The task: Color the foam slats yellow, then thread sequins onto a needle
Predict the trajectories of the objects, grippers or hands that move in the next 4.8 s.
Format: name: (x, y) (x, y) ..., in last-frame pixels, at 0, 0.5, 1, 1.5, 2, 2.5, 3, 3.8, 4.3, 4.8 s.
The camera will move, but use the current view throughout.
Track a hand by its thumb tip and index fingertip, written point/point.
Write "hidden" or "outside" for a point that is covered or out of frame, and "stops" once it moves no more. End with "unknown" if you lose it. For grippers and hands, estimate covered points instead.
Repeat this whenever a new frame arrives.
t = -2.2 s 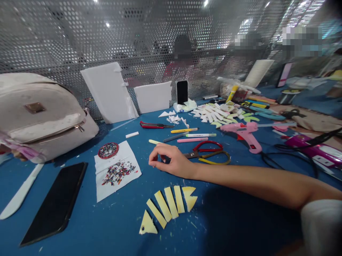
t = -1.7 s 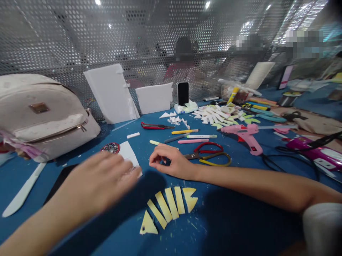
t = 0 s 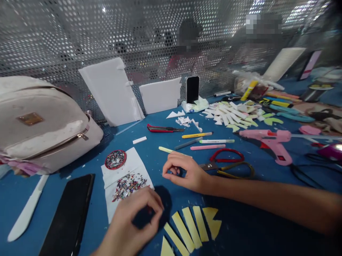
thin needle with thread: (162, 178) (164, 197) (162, 200) (163, 200) (163, 201) (163, 201) (163, 201) (165, 207) (166, 207) (164, 213)
left hand: (155, 206)/(157, 214) (156, 200)/(156, 194) (154, 198)/(156, 192) (154, 200)/(155, 193) (153, 200)/(156, 194) (154, 199)/(156, 193) (154, 201)/(157, 194) (158, 204)/(166, 212) (158, 206)/(165, 208) (160, 209)/(158, 207)
right hand: (163, 176)/(166, 176) (169, 194)/(171, 195) (171, 199)/(174, 201) (170, 201)/(174, 202) (170, 202)/(173, 202) (171, 202)/(174, 204) (171, 201)/(174, 202) (167, 205)/(170, 204) (167, 206)/(171, 203) (165, 214)/(167, 210)

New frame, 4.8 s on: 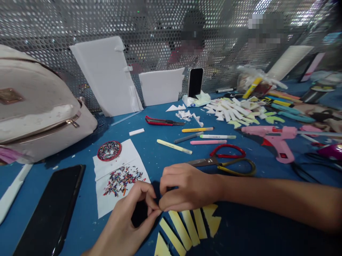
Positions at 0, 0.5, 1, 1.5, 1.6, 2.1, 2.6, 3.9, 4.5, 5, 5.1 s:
thin needle with thread: (161, 209) (162, 206) (161, 206) (160, 205) (161, 204) hidden hidden hidden (163, 193) (161, 196) (162, 196)
left hand: (156, 204)/(155, 203) (154, 209)/(160, 208) (162, 236)/(177, 246) (149, 202)/(150, 204) (149, 202)/(150, 205) (125, 163)/(127, 160) (125, 161)/(125, 162) (130, 166)/(126, 168) (151, 195)/(150, 188) (150, 196)/(151, 190) (150, 196)/(152, 190)
right hand: (161, 210)/(163, 206) (163, 202)/(164, 201) (169, 156)/(167, 157) (165, 210)/(160, 204) (167, 206)/(164, 201) (165, 187)/(165, 188) (164, 192)/(165, 193) (164, 196)/(165, 196) (169, 190)/(171, 192) (166, 192)/(168, 195) (166, 191)/(168, 194)

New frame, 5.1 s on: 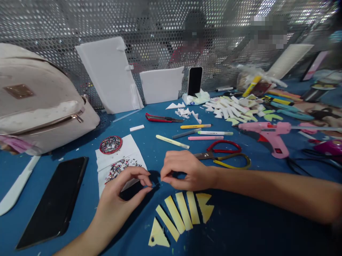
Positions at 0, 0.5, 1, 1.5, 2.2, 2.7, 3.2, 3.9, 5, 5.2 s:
thin needle with thread: (158, 183) (158, 183) (158, 188) (159, 196) hidden hidden hidden hidden hidden hidden
left hand: (148, 184)/(149, 178) (148, 184)/(150, 179) (152, 187)/(154, 189) (155, 189)/(154, 196) (159, 222)/(171, 225) (153, 195)/(158, 201) (151, 195)/(157, 200) (153, 199)/(158, 204) (125, 159)/(124, 162) (130, 160)/(131, 163)
right hand: (162, 179)/(164, 182) (162, 178)/(164, 181) (159, 184)/(162, 186) (158, 197)/(159, 192) (165, 150)/(167, 150) (162, 201)/(161, 195) (160, 195)/(159, 190) (161, 197)/(159, 194) (158, 170)/(159, 171) (158, 170)/(159, 171)

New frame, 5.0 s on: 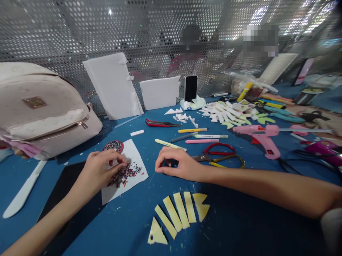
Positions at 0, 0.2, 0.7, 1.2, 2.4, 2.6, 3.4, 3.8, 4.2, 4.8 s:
thin needle with thread: hidden hidden hidden (158, 167) (156, 175) (156, 175) (156, 175) (155, 178) (155, 191) (157, 192)
left hand: (126, 162)/(125, 165) (130, 163)/(132, 165) (134, 163)/(133, 168) (150, 184)/(148, 184) (147, 185)/(144, 178) (147, 185)/(144, 178) (146, 185)/(143, 177) (146, 184)/(145, 179) (150, 187)/(149, 181) (153, 187)/(153, 182)
right hand: (156, 171)/(157, 172) (156, 171)/(157, 172) (156, 173)/(157, 174) (161, 164)/(162, 165) (160, 167)/(162, 170) (160, 167)/(161, 170) (160, 168)/(161, 169) (159, 175)/(159, 176) (156, 193)/(156, 187) (157, 192)/(158, 189)

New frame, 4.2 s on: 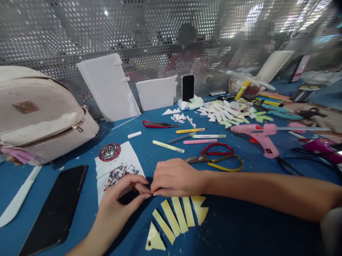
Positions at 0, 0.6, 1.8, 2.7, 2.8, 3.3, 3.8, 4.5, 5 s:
thin needle with thread: (152, 195) (154, 196) (153, 189) hidden hidden hidden (155, 178) (151, 180) (151, 178)
left hand: (147, 191)/(146, 185) (151, 191)/(150, 186) (147, 187)/(152, 190) (136, 160)/(133, 162) (135, 160)/(133, 163) (134, 161)/(133, 164) (142, 169)/(140, 171) (142, 181)/(140, 174) (141, 181)/(137, 173)
right hand: (153, 197)/(153, 191) (154, 197)/(155, 193) (155, 190)/(156, 188) (155, 185)/(157, 185) (155, 185)/(157, 185) (155, 186)/(157, 185) (157, 175)/(160, 175) (161, 171)/(163, 171) (161, 169)/(162, 170)

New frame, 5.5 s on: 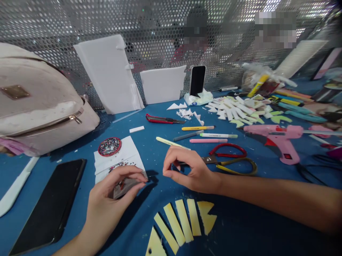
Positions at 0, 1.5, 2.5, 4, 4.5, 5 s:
left hand: (141, 180)/(140, 173) (144, 183)/(147, 185) (158, 213)/(162, 215) (124, 160)/(124, 161) (125, 160)/(124, 164) (123, 160)/(122, 165)
right hand: (163, 171)/(166, 174) (160, 173)/(163, 175) (162, 162)/(164, 163) (157, 187)/(158, 188) stops

